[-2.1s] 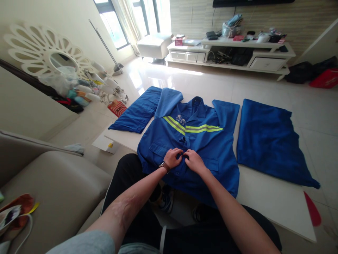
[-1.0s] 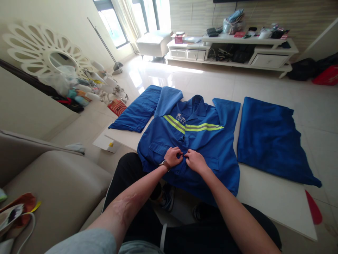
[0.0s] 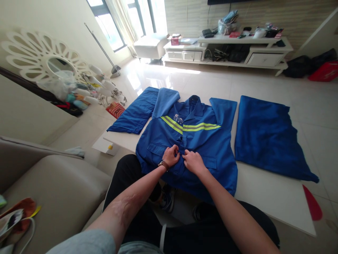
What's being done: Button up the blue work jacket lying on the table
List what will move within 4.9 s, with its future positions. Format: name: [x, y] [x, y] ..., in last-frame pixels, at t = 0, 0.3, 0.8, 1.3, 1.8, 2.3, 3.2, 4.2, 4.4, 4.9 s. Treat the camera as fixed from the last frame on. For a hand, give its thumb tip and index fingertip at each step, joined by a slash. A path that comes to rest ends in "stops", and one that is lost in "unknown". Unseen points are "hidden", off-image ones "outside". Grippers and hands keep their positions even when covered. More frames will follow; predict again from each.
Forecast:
left hand: [179, 154]/[179, 151] [178, 155]/[180, 151] [178, 155]/[180, 152] [179, 154]/[180, 152] [179, 155]/[180, 156] [180, 156]/[181, 157] [181, 154]/[181, 154] [180, 157]/[183, 155] [179, 150]/[180, 148] [182, 125]/[185, 120]
right hand: [185, 159]/[183, 158] [185, 159]/[182, 152] [185, 159]/[183, 158] [185, 159]/[182, 153] [184, 158]/[181, 153] [185, 158]/[182, 154] [189, 164]/[185, 160] [193, 170]/[187, 162] [192, 168]/[187, 162] [190, 163]/[186, 159]

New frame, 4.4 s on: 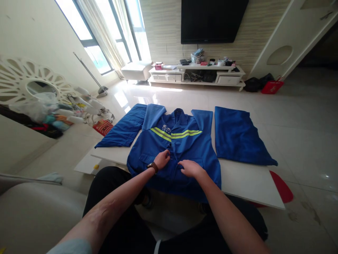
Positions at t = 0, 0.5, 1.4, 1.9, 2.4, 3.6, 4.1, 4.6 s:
left hand: [169, 155]/[170, 154] [170, 133]/[172, 129] [184, 160]/[188, 162] unknown
right hand: [181, 169]/[177, 165] [180, 164]/[176, 162] [181, 160]/[179, 162] [180, 166]/[178, 166] [175, 158]/[171, 153] [176, 148]/[178, 147] [177, 150]/[177, 145] [181, 149]/[177, 145]

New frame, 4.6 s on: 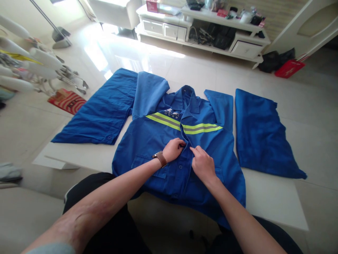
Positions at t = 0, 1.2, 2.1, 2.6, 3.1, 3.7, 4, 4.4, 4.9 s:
left hand: [180, 148]/[186, 146] [179, 146]/[183, 148] [183, 145]/[181, 149] [182, 145]/[181, 148] [182, 145]/[182, 144] [181, 145]/[180, 142] [180, 145]/[179, 141] [181, 145]/[179, 145] [182, 144]/[180, 147]
right hand: [195, 156]/[189, 147] [191, 157]/[184, 147] [190, 157]/[185, 147] stops

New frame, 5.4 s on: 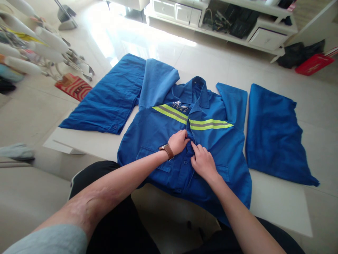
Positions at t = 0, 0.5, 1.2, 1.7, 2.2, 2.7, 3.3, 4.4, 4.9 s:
left hand: [188, 139]/[187, 138] [188, 140]/[188, 138] [187, 140]/[188, 139] [186, 142]/[188, 142] [185, 146]/[189, 143] [185, 143]/[188, 144] [185, 145]/[190, 146] [186, 142]/[190, 143] [186, 143]/[188, 144]

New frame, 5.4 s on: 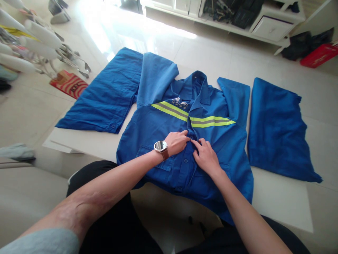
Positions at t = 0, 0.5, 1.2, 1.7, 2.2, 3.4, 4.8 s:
blue work jacket with reflective stripes: [189, 134] [189, 134] [189, 134] [189, 134] [189, 134] [189, 134] [183, 154]
left hand: [186, 141]/[189, 142] [186, 141]/[189, 142] [185, 141]/[189, 142] [185, 142]/[190, 140] [186, 141]/[194, 134] [185, 143]/[188, 139] [161, 194]/[176, 174]
right hand: [195, 149]/[191, 140] [197, 148]/[192, 139] [196, 149]/[192, 138] [196, 149]/[192, 139] [196, 149]/[195, 135] [197, 148]/[195, 138] [187, 189]/[183, 174]

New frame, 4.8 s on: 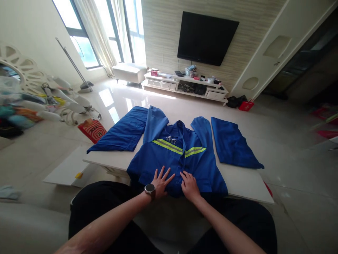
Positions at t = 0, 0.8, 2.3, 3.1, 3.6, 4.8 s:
left hand: [166, 195]/[175, 174] [184, 154]/[184, 155] [181, 155]/[184, 155] [183, 153]/[183, 156] [183, 154]/[183, 156] [180, 156]/[183, 155]
right hand: [184, 182]/[179, 172] [185, 154]/[183, 153] [189, 154]/[186, 154] [187, 156]/[183, 157] [188, 156]/[184, 156] [192, 154]/[189, 154]

